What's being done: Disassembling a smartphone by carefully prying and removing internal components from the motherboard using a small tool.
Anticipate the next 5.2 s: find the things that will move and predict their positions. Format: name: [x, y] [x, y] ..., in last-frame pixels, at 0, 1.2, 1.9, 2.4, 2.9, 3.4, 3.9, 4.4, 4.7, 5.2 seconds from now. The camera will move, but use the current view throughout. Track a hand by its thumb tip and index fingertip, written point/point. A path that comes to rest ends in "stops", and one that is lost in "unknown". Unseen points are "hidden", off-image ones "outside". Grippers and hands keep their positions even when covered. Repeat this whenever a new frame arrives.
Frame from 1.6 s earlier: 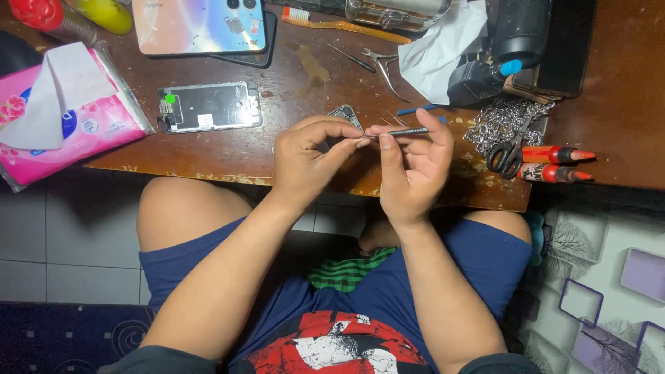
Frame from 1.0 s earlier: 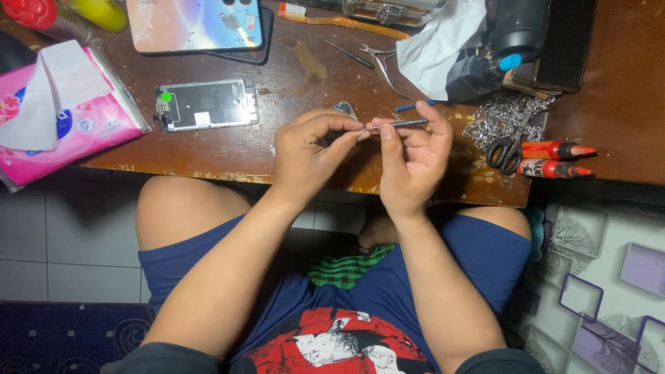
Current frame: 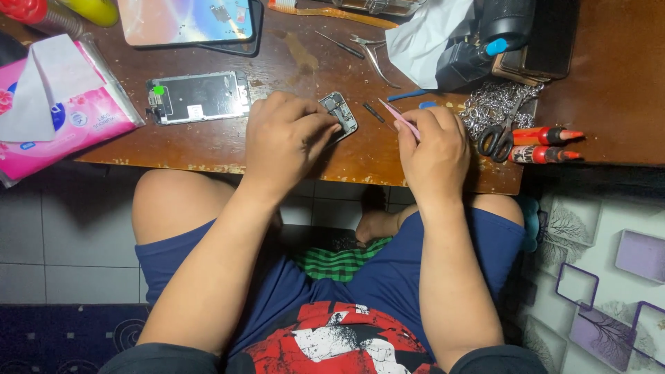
pink tweezers: [403, 122] [364, 157] [356, 160] [358, 159] [361, 158] [377, 134] [368, 133] [365, 133] [366, 133] [377, 131]
opened smartphone body with exposed battery: [320, 125] [302, 135] [301, 145] [303, 145] [302, 138] [299, 135] stops
left hand: [336, 123]/[333, 123] [305, 155]/[296, 124] [326, 173]/[290, 127] [321, 167]/[291, 123] [299, 155]/[293, 123] [290, 154]/[296, 123] stops
right hand: [400, 121]/[405, 119] [344, 145]/[349, 140] [338, 148]/[340, 145] [343, 146]/[343, 145] [345, 144]/[346, 143] [362, 123]/[364, 123] [352, 124]/[358, 123] [350, 124]/[355, 123] [351, 123]/[357, 122] [360, 128]/[357, 123]

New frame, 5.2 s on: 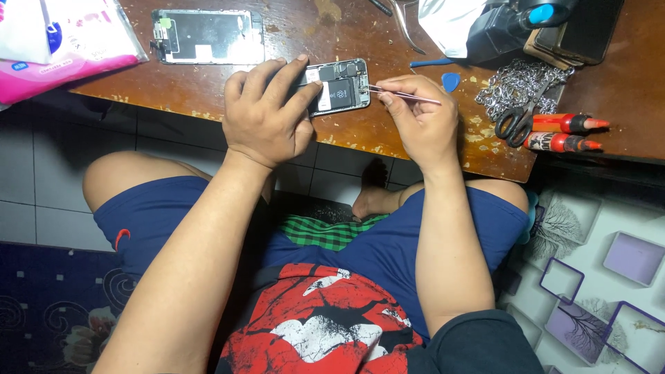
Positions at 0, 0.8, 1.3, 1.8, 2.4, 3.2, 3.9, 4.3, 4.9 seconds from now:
pink tweezers: [405, 96] [401, 94] [400, 94] [400, 94] [406, 92] [409, 81] [405, 74] [405, 75] [404, 80]
right hand: [384, 93]/[382, 87] [381, 92]/[384, 88] [383, 91]/[385, 87] [382, 92]/[383, 90] [387, 86]/[386, 86] [392, 77]/[392, 74] stops

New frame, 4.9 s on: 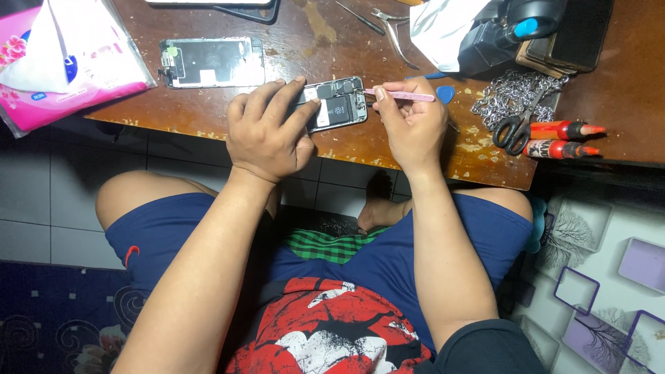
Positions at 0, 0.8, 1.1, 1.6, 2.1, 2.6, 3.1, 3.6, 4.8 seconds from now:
pink tweezers: [399, 95] [396, 101] [395, 101] [396, 103] [394, 103] [402, 104] [398, 111] [391, 106] [401, 104]
left hand: [303, 128]/[317, 105] [304, 129]/[317, 105] [307, 130]/[316, 103] [349, 134]/[351, 90] [350, 131]/[354, 92] [348, 133]/[354, 89] [350, 131]/[348, 90] [350, 130]/[351, 89] [354, 124]/[358, 84]

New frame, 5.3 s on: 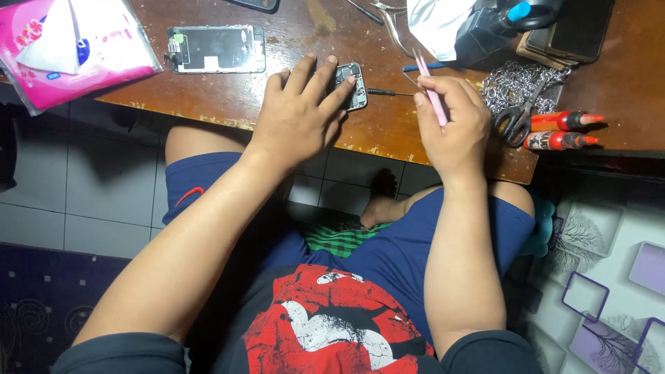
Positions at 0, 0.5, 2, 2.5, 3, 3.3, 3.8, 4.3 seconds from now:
black precision screwdriver: [390, 92] [390, 92] [347, 64] [334, 67] hidden hidden hidden hidden
pink tweezers: [431, 91] [392, 74] stops
left hand: [343, 113]/[349, 79] [340, 111]/[333, 81] stops
right hand: [424, 94]/[421, 83] [397, 94]/[398, 91] [366, 64]/[372, 49] [360, 65]/[362, 53] [343, 60]/[378, 59] [359, 59]/[383, 58] [348, 60]/[372, 53] [351, 63]/[372, 50]

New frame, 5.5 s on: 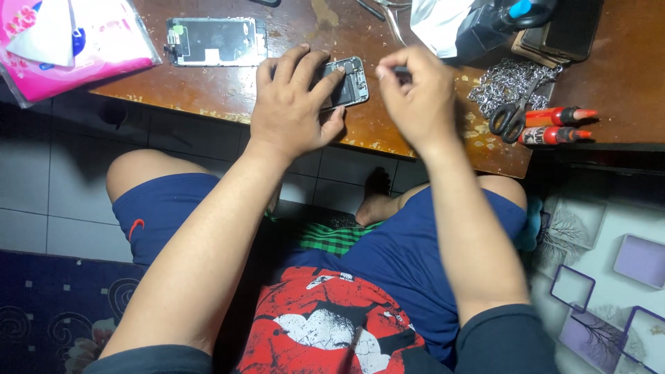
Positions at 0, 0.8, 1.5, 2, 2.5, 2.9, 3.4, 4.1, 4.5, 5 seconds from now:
black precision screwdriver: [397, 70] [389, 87] [391, 88] [390, 90] [389, 90] [389, 91] [400, 82] [424, 87] [428, 80] [429, 83]
left hand: [341, 109]/[340, 70] [342, 106]/[347, 72] [342, 106]/[347, 72] [342, 106]/[347, 72] [342, 106]/[347, 72] [342, 106]/[347, 72] [341, 109]/[351, 60] [346, 63]/[347, 45] [343, 63]/[338, 48] [347, 52]/[340, 59]
right hand: [383, 66]/[384, 71] [378, 79]/[377, 78] [379, 80]/[378, 78] [378, 81]/[377, 80] [377, 81]/[377, 81] [377, 82]/[377, 80] [395, 80]/[398, 79] [416, 80]/[419, 80] [422, 77]/[426, 75] [420, 79]/[424, 76]

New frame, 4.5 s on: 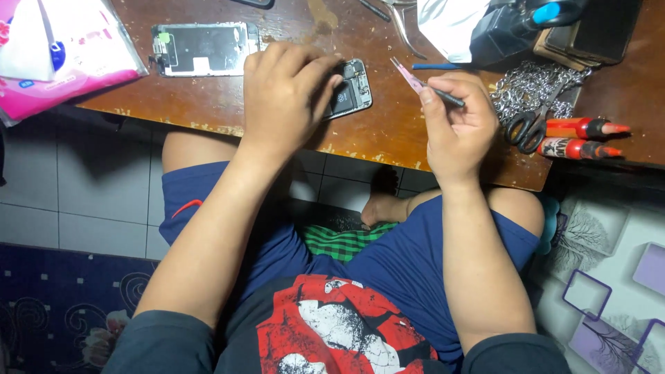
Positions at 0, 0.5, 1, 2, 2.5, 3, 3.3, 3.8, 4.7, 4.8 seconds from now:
black precision screwdriver: [436, 91] [437, 96] [445, 90] [410, 83] [415, 82] [415, 80] [414, 82] [415, 81] [431, 94] [431, 101]
left hand: [341, 74]/[335, 56] [347, 59]/[339, 66] [309, 59]/[315, 63] [303, 90]/[288, 62] outside outside outside outside [348, 85]/[359, 92] [365, 98]/[374, 104]
right hand: [429, 88]/[434, 86] [427, 92]/[431, 88] [433, 89]/[438, 79] [402, 91]/[426, 63] [403, 90]/[427, 60] [404, 89]/[428, 61] [404, 89]/[427, 62] [405, 89]/[428, 61] [423, 98]/[476, 73] [424, 107]/[480, 85]

